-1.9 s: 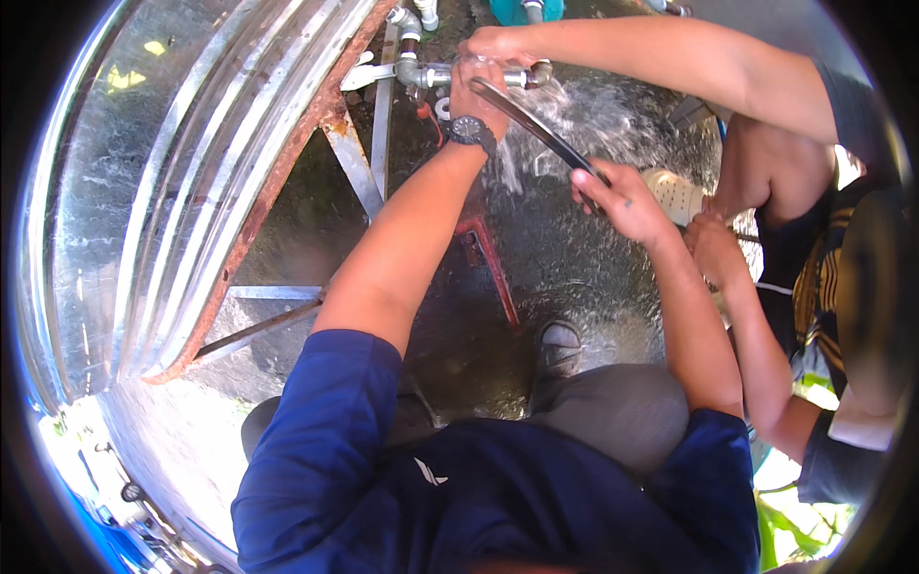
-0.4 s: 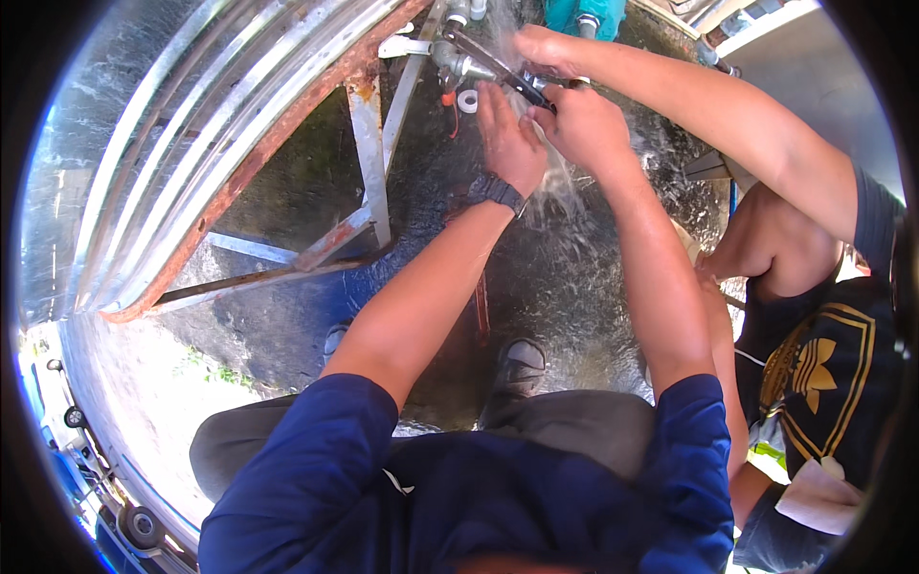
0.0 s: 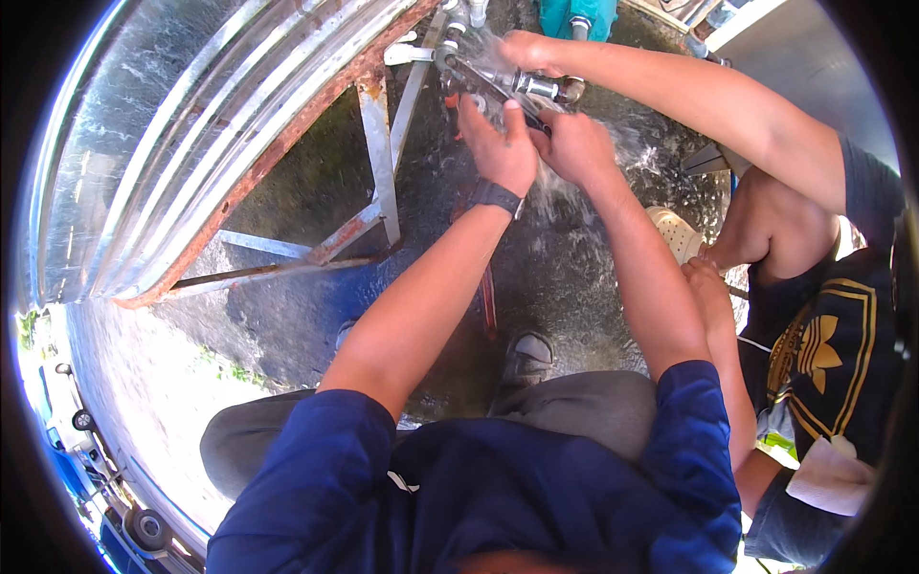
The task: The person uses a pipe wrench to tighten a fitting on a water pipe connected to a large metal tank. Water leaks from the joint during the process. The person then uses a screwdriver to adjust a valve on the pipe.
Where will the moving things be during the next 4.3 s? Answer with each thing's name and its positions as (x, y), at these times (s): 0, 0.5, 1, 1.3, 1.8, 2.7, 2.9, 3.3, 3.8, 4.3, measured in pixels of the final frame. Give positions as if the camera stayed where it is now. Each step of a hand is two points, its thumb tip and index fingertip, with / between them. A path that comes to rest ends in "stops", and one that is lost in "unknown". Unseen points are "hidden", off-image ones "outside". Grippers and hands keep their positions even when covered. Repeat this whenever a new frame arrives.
long dark metal wrench: (500, 95) (493, 106) (502, 107) (579, 94) (502, 110) (579, 89) (503, 114) (490, 114) (504, 101) (537, 95)
left hand: (508, 106)/(466, 94) (417, 72)/(432, 94) (418, 66)/(437, 91) (410, 83)/(442, 116) (396, 74)/(457, 95) stops
right hand: (531, 133)/(544, 127) (517, 145)/(510, 135) (521, 139)/(526, 131) (566, 82)/(566, 82) (523, 145)/(529, 146) (555, 96)/(556, 101) (521, 149)/(531, 148) (517, 139)/(527, 136) (525, 146)/(537, 144) (531, 138)/(539, 140)

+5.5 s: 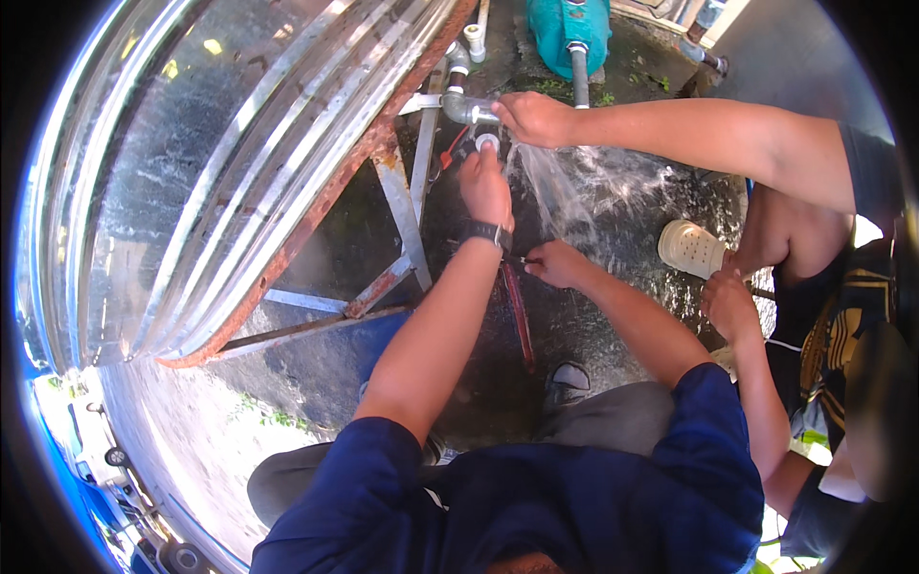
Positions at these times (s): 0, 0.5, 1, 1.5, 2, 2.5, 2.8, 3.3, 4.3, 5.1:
left hand: (486, 141)/(480, 151) (486, 107)/(504, 116) (474, 103)/(482, 120) (489, 98)/(481, 122) (476, 97)/(476, 102) (482, 105)/(476, 104) (477, 98)/(476, 105) (477, 106)/(470, 108) (474, 79)/(464, 90) (469, 85)/(459, 96)
right hand: (527, 268)/(534, 264) (523, 153)/(522, 118) (498, 131)/(509, 104) (499, 118)/(502, 101) (493, 129)/(499, 114) (494, 130)/(500, 113) (491, 129)/(495, 111) (492, 128)/(495, 114) (490, 123)/(479, 96) (494, 122)/(493, 100)

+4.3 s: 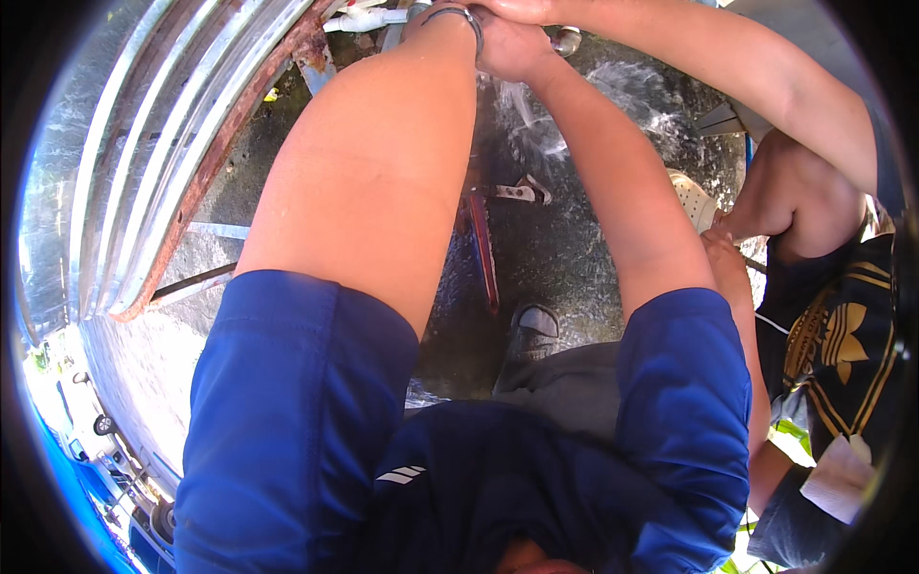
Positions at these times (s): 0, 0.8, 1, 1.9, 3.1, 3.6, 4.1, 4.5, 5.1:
left hand: outside/(442, 10) (446, 3)/(435, 15) (445, 3)/(435, 15) (443, 3)/(433, 13) outside/(438, 10) outside/(445, 8) (456, 0)/(447, 8) (453, 0)/(445, 8) (471, 13)/(463, 27)
right hand: (464, 39)/(454, 10) (469, 39)/(471, 17) (470, 43)/(469, 21) (470, 41)/(472, 18) (473, 31)/(470, 11) (477, 32)/(476, 22) (474, 25)/(474, 18) (478, 26)/(486, 23) (491, 42)/(490, 26)

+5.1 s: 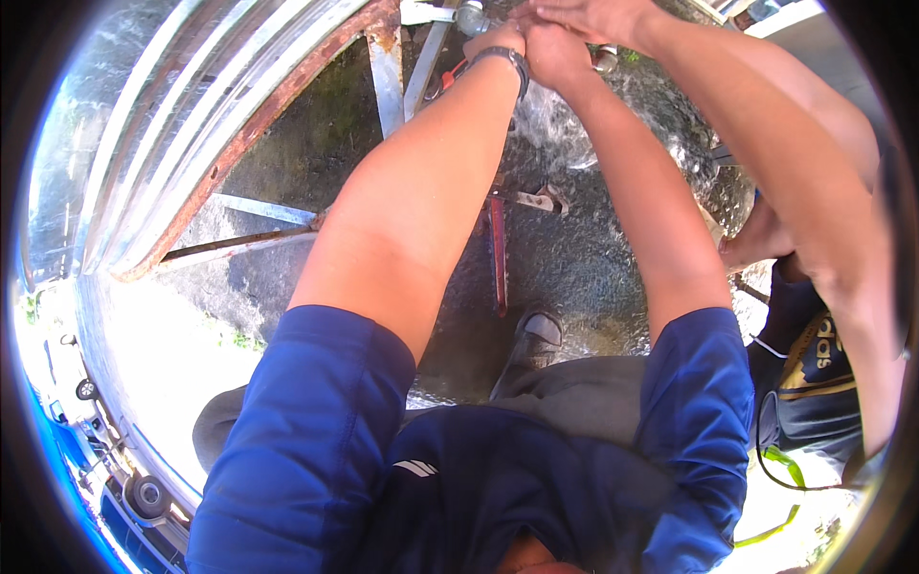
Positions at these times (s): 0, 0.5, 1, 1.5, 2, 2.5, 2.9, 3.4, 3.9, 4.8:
long dark metal wrench: (521, 198) (521, 198) (488, 192) (499, 201) (518, 214) (625, 120) (625, 20) (525, 10) (506, 6) (549, 26)
left hand: (511, 21)/(501, 34) (534, 29)/(539, 41) (551, 25)/(555, 31) (555, 31)/(553, 44) (557, 100)/(539, 110) (532, 47)/(507, 59) (454, 22)/(443, 44) outside/(428, 23) outside/(460, 12) outside/(472, 7)
right hand: (528, 52)/(528, 36) (539, 73)/(534, 39) (490, 180)/(508, 182) (511, 192)/(540, 199) (533, 172)/(559, 180) (521, 171)/(558, 163) (557, 15)/(600, 49) outside/(514, 33) outside/(500, 32) (495, 3)/(506, 33)

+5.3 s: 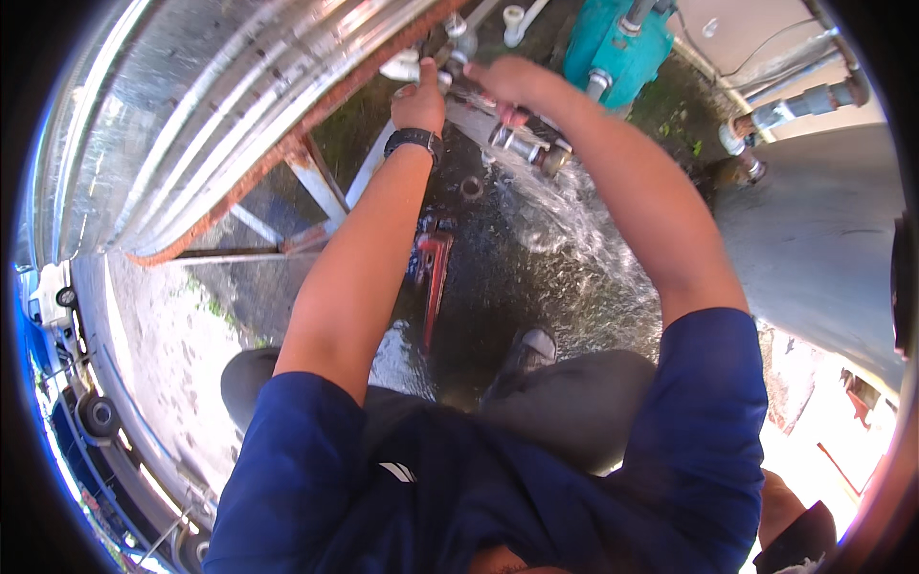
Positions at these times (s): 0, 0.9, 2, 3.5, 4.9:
long dark metal wrench: (500, 109) (520, 103) (523, 103) (532, 107) (557, 110)
orange-handled pliers: (425, 130) (425, 130) hidden (595, 128) hidden
left hand: (434, 64)/(424, 86) (556, 110)/(579, 130) (585, 111)/(589, 143) (575, 124)/(583, 138) (577, 121)/(588, 124)
right hand: (462, 65)/(490, 97) (536, 75)/(540, 103) (428, 139)/(432, 122) (710, 110)/(610, 118) (544, 77)/(569, 74)

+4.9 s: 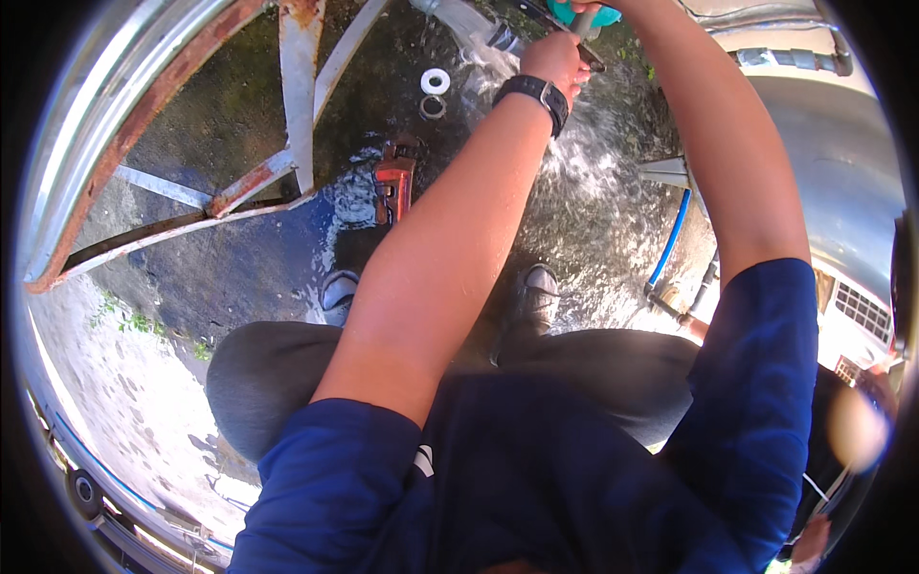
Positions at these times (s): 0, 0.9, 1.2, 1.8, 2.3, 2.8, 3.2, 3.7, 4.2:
long dark metal wrench: (546, 23) (518, 8) (522, 9) (516, 14) (518, 12) (517, 10) (520, 8) (523, 6) (522, 16)
left hand: (571, 35)/(575, 40) (582, 38)/(582, 47) (570, 31)/(568, 48) (539, 19)/(578, 51) (531, 9)/(587, 29) (536, 7)/(589, 25) outside/(592, 16) outside/(596, 12) outside/(557, 7)
right hand: outside outside outside outside outside outside outside outside outside/(567, 1)

